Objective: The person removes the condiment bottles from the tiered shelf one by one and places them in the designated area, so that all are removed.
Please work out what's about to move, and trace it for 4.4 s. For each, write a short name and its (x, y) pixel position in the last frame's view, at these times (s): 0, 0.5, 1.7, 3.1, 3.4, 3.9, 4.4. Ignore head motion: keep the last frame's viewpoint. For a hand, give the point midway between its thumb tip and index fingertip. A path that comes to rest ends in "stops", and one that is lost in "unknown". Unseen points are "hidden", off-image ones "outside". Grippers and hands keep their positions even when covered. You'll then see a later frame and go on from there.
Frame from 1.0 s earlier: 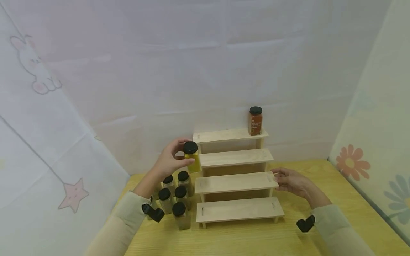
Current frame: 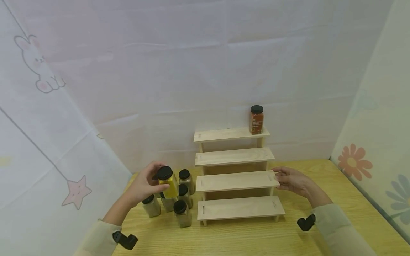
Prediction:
yellow spice jar with black lid: (168, 183) (162, 195) (164, 213) (166, 219) stops
left hand: (163, 176) (157, 188) (158, 206) (162, 197) (175, 176) (196, 152) (212, 137)

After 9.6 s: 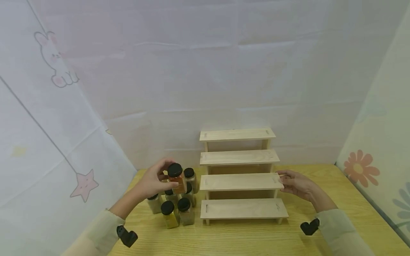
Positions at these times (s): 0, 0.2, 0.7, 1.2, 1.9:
red spice jar with black lid: (177, 178) (170, 185) (156, 194) (148, 201) (148, 211)
left hand: (173, 174) (167, 180) (152, 189) (143, 196) (143, 206)

